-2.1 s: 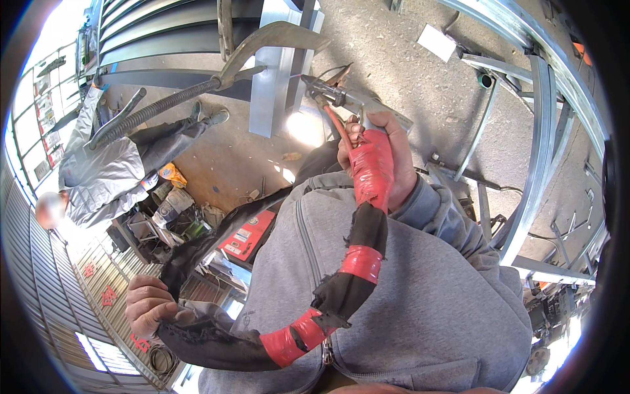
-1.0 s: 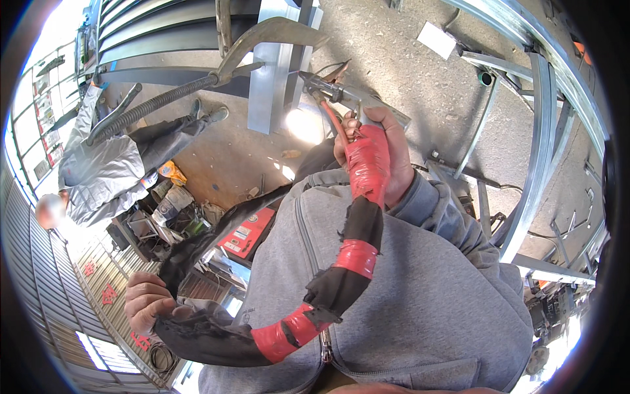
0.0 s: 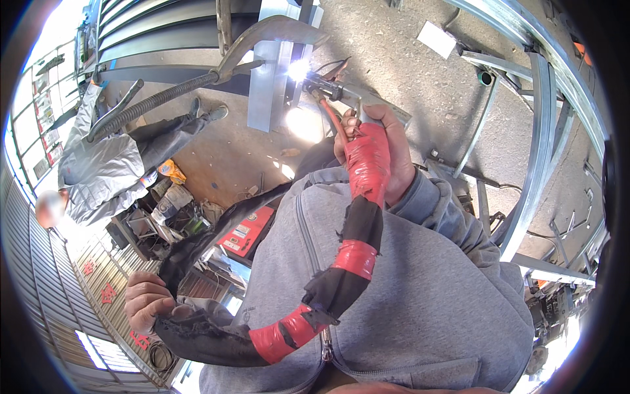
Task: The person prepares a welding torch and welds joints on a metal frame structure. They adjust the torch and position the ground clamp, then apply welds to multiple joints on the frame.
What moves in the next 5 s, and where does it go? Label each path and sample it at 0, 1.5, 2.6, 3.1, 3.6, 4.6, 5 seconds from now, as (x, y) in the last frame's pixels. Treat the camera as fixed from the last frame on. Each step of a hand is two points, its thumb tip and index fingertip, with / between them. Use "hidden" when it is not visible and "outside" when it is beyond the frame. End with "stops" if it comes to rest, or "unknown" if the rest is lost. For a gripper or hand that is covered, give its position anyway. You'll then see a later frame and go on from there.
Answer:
welding torch with red-taped handle: (365, 131) (368, 135) (370, 139) (384, 144) (373, 138) (368, 135) (367, 133)
black-sleeved welding cable with red tape: (250, 345) (254, 358) (255, 370) (265, 353) (260, 352) (257, 346) (250, 345)
left hand: (192, 315)/(167, 301) (194, 321)/(170, 308) (196, 326)/(173, 314) (200, 319)/(176, 305) (199, 312)/(173, 298) stops
right hand: (365, 107)/(354, 121) (367, 113)/(354, 122) (368, 115)/(352, 124) (388, 122)/(369, 125) (375, 117)/(359, 128) (370, 111)/(354, 122) (367, 109)/(355, 121)

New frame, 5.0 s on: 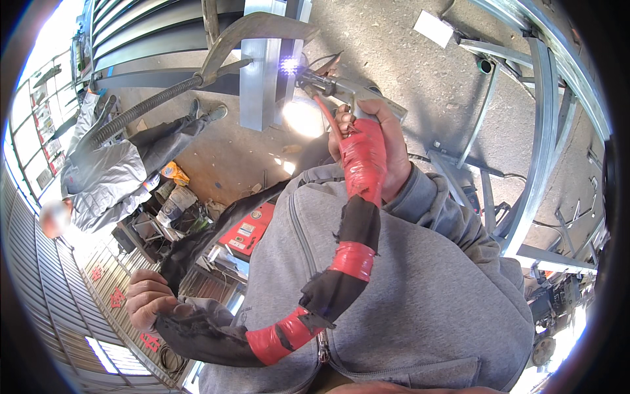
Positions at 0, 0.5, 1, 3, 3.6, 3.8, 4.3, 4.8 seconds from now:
welding torch with red-taped handle: (361, 127) (361, 127) (360, 128) (361, 137) (378, 138) (375, 135) (368, 132) (364, 127)
black-sleeved welding cable with red tape: (248, 347) (245, 346) (246, 350) (254, 371) (263, 366) (260, 361) (250, 356) (246, 353)
left hand: (192, 313)/(169, 299) (193, 314)/(168, 299) (193, 315)/(169, 301) (199, 328)/(175, 316) (200, 321)/(175, 307) (200, 318)/(173, 304) (196, 315)/(170, 301) (196, 313)/(169, 300)
right hand: (360, 102)/(347, 116) (359, 102)/(344, 113) (359, 104)/(345, 116) (360, 110)/(342, 121) (381, 113)/(359, 120) (375, 113)/(356, 122) (367, 108)/(352, 118) (364, 103)/(347, 115)

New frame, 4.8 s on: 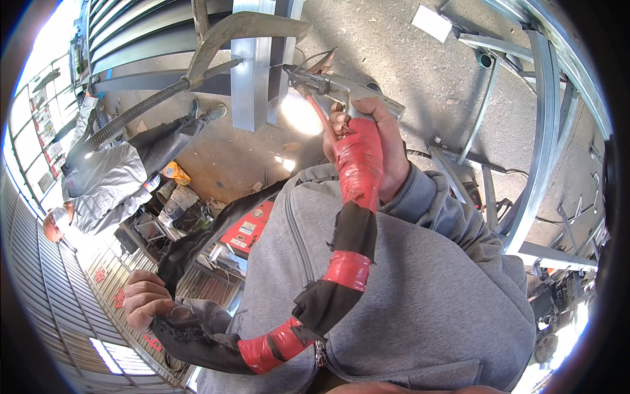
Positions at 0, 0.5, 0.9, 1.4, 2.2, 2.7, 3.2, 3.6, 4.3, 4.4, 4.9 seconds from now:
welding torch with red-taped handle: (357, 126) (356, 124) (356, 122) (356, 122) (358, 124) (358, 126) (357, 129) (357, 131) (396, 142) (396, 144) (382, 152)
black-sleeved welding cable with red tape: (240, 355) (242, 354) (241, 353) (242, 355) (248, 362) (248, 366) (247, 372) (245, 377) (281, 332) (281, 331) (265, 324)
left hand: (191, 315)/(165, 302) (191, 316)/(166, 302) (192, 314)/(165, 302) (192, 316)/(166, 302) (194, 322)/(170, 307) (193, 326)/(171, 310) (196, 327)/(171, 313) (197, 328)/(171, 315) (215, 303)/(196, 285) (217, 299)/(198, 283) (216, 293)/(195, 282)
right hand: (357, 101)/(339, 113) (354, 102)/(341, 117) (352, 99)/(340, 111) (354, 97)/(340, 108) (353, 102)/(338, 110) (354, 102)/(339, 112) (352, 104)/(338, 114) (351, 106)/(335, 116) (402, 121)/(376, 123) (401, 124)/(375, 125) (386, 132)/(368, 143)

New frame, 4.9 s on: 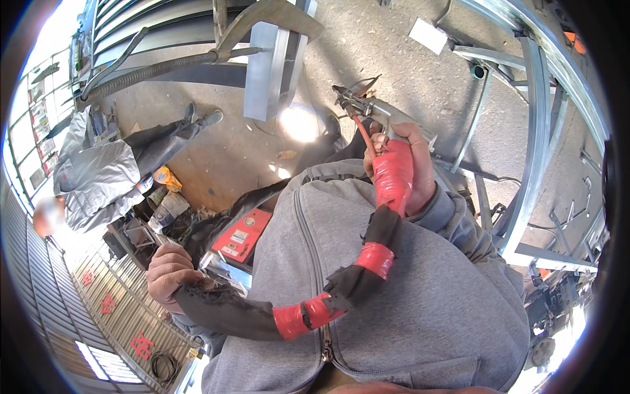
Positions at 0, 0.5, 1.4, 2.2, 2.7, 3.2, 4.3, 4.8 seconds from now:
welding torch with red-taped handle: (392, 143) (378, 142) (320, 183) (294, 179) (316, 176) (300, 270) (224, 291) (172, 328)
black-sleeved welding cable with red tape: (274, 321) (258, 279) (251, 193) (251, 186) (266, 179) (281, 193) (233, 237) (186, 273)
left hand: (220, 286)/(196, 274) (206, 265)/(193, 257) (240, 197)/(227, 183) (250, 199)/(244, 192) (266, 180)/(263, 170) (267, 186)/(268, 178) (222, 213)/(229, 209) (223, 259)/(218, 225)
right hand: (395, 124)/(378, 135) (382, 127)/(370, 138) (313, 177)/(310, 176) (284, 176)/(284, 176) (299, 180)/(307, 164) (281, 266)/(300, 248) (219, 284)/(224, 272) (168, 331)/(158, 318)

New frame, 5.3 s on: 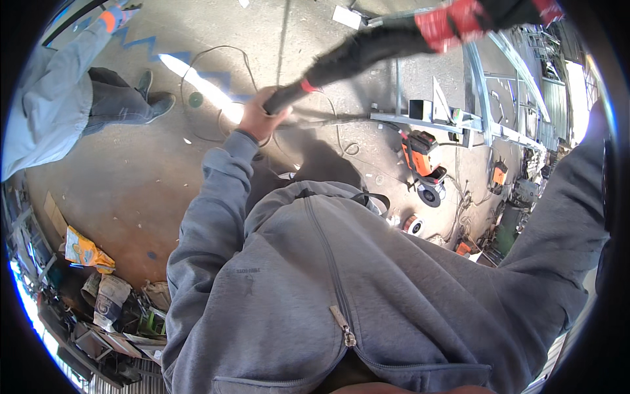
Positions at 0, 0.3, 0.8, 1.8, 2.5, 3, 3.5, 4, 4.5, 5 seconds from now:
welding torch with red-taped handle: (549, 12) hidden hidden hidden hidden hidden outside outside outside outside
black-sleeved welding cable with red tape: (345, 59) (336, 45) (96, 123) (428, 128) (474, 91) (488, 36) outside outside outside outside
left hand: (289, 110)/(282, 94) (299, 91)/(294, 85) (116, 107)/(117, 108) (288, 128)/(285, 105) (356, 95)/(348, 90) (396, 44)/(393, 38) (371, 30)/(377, 25) (368, 23)/(377, 21) (363, 18)/(379, 17) (361, 19)/(377, 16)
right hand: (481, 4)/outside (474, 14)/outside (478, 21)/(473, 6) (542, 21)/(536, 6) unknown

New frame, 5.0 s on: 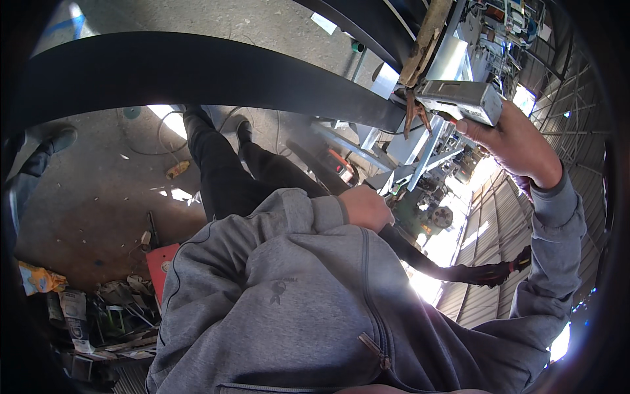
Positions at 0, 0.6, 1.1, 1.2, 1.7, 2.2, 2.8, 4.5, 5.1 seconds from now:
welding torch with red-taped handle: (465, 104) (464, 99) (463, 98) (463, 98) (464, 99) (463, 99) (466, 101) (469, 101) (501, 117)
black-sleeved welding cable with red tape: (443, 273) (446, 273) (453, 271) (453, 270) (454, 270) (452, 274) (451, 276) (457, 275) (460, 277)
left hand: (375, 242)/(386, 222) (376, 241)/(385, 221) (377, 234)/(388, 217) (378, 233)/(387, 216) (379, 231)/(391, 214) (377, 234)/(385, 217) (377, 233)/(384, 217) (376, 225)/(389, 209) (379, 225)/(389, 211)
right hand: (460, 125)/(459, 111) (459, 120)/(459, 106) (459, 121)/(458, 109) (458, 123)/(457, 107) (458, 125)/(455, 106) (459, 123)/(458, 109) (461, 126)/(458, 111) (467, 129)/(462, 111) (499, 144)/(497, 125)

